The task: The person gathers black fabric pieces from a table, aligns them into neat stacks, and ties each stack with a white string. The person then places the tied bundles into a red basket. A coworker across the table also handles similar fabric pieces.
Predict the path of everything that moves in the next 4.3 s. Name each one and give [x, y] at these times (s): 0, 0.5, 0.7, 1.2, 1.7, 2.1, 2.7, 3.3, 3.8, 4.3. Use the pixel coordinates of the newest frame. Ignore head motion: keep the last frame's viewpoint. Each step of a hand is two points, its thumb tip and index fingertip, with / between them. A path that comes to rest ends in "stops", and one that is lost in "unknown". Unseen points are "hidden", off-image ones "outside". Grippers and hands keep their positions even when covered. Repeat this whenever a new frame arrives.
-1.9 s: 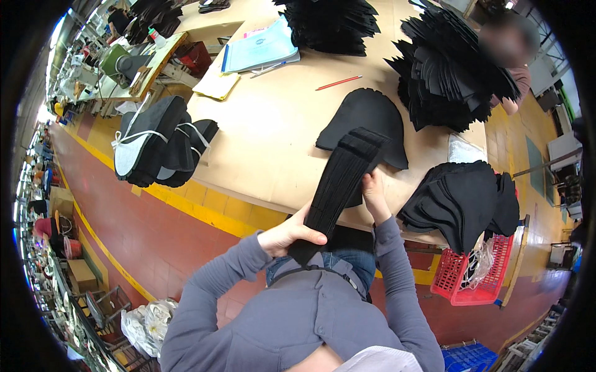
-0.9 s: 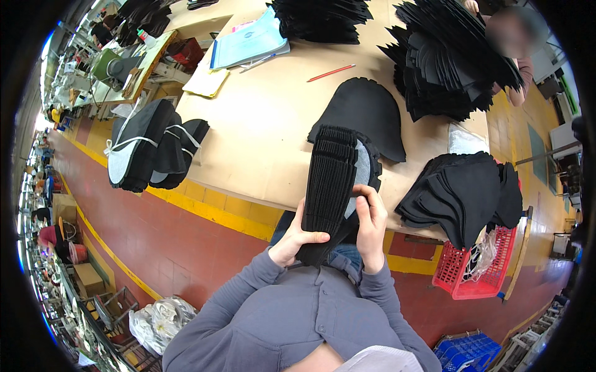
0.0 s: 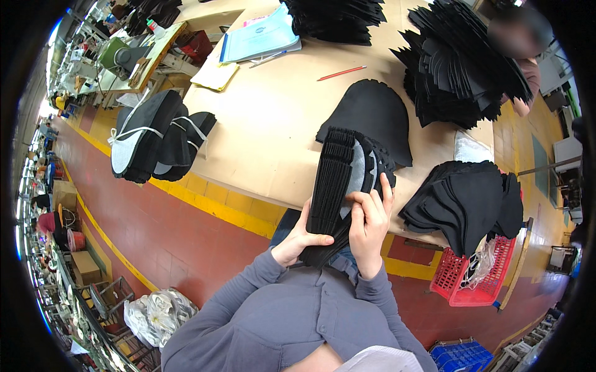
stack of black fabric pieces with grey patch: [345, 191] [345, 191] [346, 191] [346, 193] [348, 194] [350, 193] [349, 193] [340, 186] [351, 185] [359, 182]
left hand: [333, 242]/[323, 197] [333, 245]/[322, 197] [334, 244]/[323, 197] [322, 236]/[321, 197] [317, 233]/[327, 201] [317, 231]/[328, 201] [314, 228]/[326, 198] [311, 223]/[318, 192] [350, 272]/[329, 209] [315, 192]/[323, 157]
right hand: [350, 204]/[350, 201] [348, 206]/[352, 202] [348, 204]/[355, 198] [345, 203]/[351, 195] [347, 204]/[362, 193] [337, 205]/[360, 186] [341, 206]/[348, 196] [335, 200]/[336, 178] [344, 220]/[386, 186] [379, 220]/[407, 186]

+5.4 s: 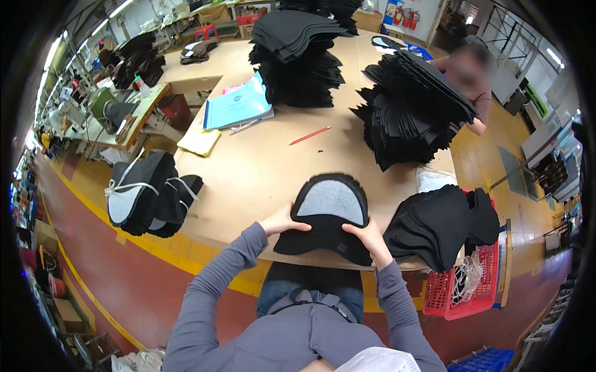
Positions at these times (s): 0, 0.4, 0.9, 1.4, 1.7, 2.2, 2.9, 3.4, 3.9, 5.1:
stack of black fabric pieces with grey patch: [326, 219] [322, 221] [329, 237] [314, 227] [318, 229] [318, 229] [318, 229] [318, 229] [318, 229] [312, 259]
white string: hidden hidden hidden hidden hidden hidden [514, 247] [345, 237] [312, 226] [314, 254]
left hand: [308, 225]/[299, 204] [297, 236]/[292, 199] [295, 247]/[295, 213] [282, 235]/[286, 238] [249, 224]/[243, 219] [222, 194]/[222, 181] [284, 222]/[287, 199] [302, 238]/[317, 229] [326, 240]/[329, 222] [270, 249]/[274, 249]
right hand: [345, 226]/[358, 215] [340, 242]/[360, 211] [355, 240]/[356, 221] [345, 242]/[344, 238] [472, 276]/[471, 272] [465, 253]/[466, 254] [513, 236]/[513, 233] [382, 243]/[376, 233] [349, 224]/[347, 220] [357, 262]/[346, 263]

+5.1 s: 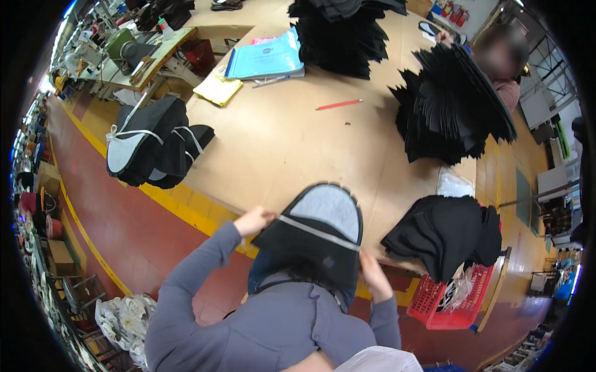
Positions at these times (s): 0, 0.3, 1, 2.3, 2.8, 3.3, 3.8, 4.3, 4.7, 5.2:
stack of black fabric pieces with grey patch: [314, 237] [310, 255] [326, 203] [324, 209] stops
white string: [318, 233] [315, 258] [388, 201] [294, 188] [292, 213] [287, 198] [302, 192] [285, 204] stops
left hand: [273, 218]/[277, 218] [272, 246]/[277, 242] [265, 181]/[281, 176] [285, 181]/[290, 181] [291, 202]/[295, 203] [290, 194]/[296, 190] [297, 194]/[297, 191] [277, 196]/[280, 194] [281, 192]/[283, 190] [271, 197]/[277, 195]
right hand: [359, 251]/[348, 249] [350, 269]/[342, 263] [383, 207]/[375, 202] [288, 216]/[291, 207] [316, 157]/[310, 159] [291, 196]/[281, 192] [305, 199]/[305, 195] [289, 217]/[284, 215] [296, 229]/[301, 233] [294, 224]/[297, 228]

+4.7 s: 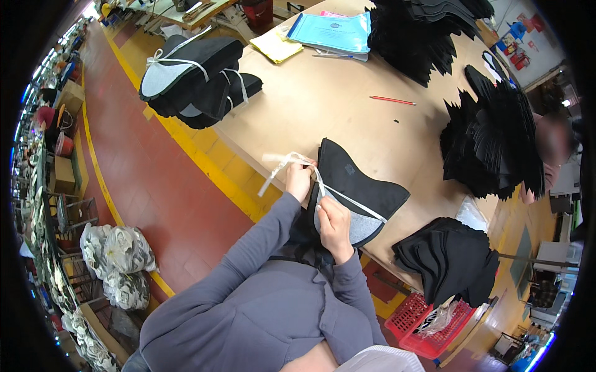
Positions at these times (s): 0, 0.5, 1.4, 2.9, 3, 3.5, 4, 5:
stack of black fabric pieces with grey patch: [354, 195] [354, 195] [354, 195] [354, 195] [354, 195] [354, 195] [354, 195] [141, 36]
white string: [319, 180] [319, 180] [319, 167] [318, 181] [320, 180] [325, 168] [322, 179] [126, 62]
left hand: [312, 166]/[314, 164] [302, 167]/[308, 167] [313, 174]/[313, 169] [306, 165]/[309, 164] [309, 165]/[311, 164] [305, 146]/[311, 152] [310, 147]/[317, 151] [107, 68]/[139, 50]
right hand: [320, 206]/[324, 212] [320, 201]/[322, 206] [318, 180]/[322, 171] [325, 192]/[330, 193] [327, 192]/[332, 193] [318, 185]/[326, 190] [323, 193]/[332, 197] outside

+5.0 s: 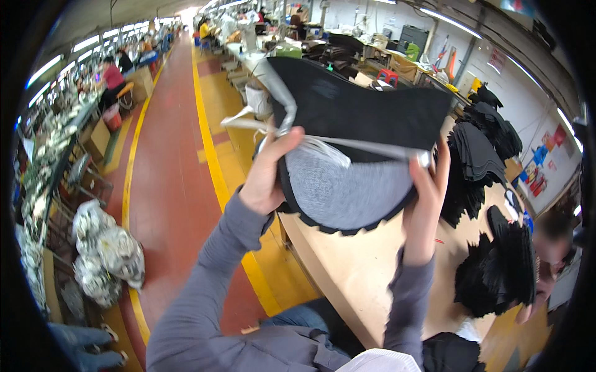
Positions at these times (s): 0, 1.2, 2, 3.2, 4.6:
stack of black fabric pieces with grey patch: [354, 144] [301, 142] [319, 138] stops
white string: [312, 141] [289, 138] [334, 148] stops
fanned stack of black fabric pieces: [451, 352] [451, 352] [441, 362] [399, 211] [397, 215]
left hand: [296, 132]/[308, 132] [255, 140]/[259, 134] [435, 336]/[419, 340] [365, 251]/[369, 240] [433, 355]/[444, 341]
right hand: [413, 157]/[435, 128] [467, 344]/[472, 338] outside [392, 219]/[398, 227] outside

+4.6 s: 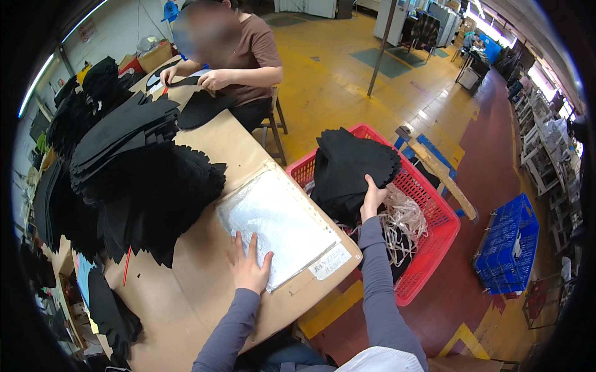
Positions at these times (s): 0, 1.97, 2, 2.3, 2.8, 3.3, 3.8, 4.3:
loose stack of black fabric pieces: [354, 170] [376, 201] [377, 199] [383, 201] [376, 195] [385, 197] [386, 195] [391, 198]
right hand: [367, 175]/[380, 176] [376, 218]/[383, 211] [377, 217]/[385, 210] [394, 216]/[389, 210] [392, 208]/[383, 206] [397, 202]/[389, 204] [399, 197]/[391, 199] [402, 204]/[402, 208]

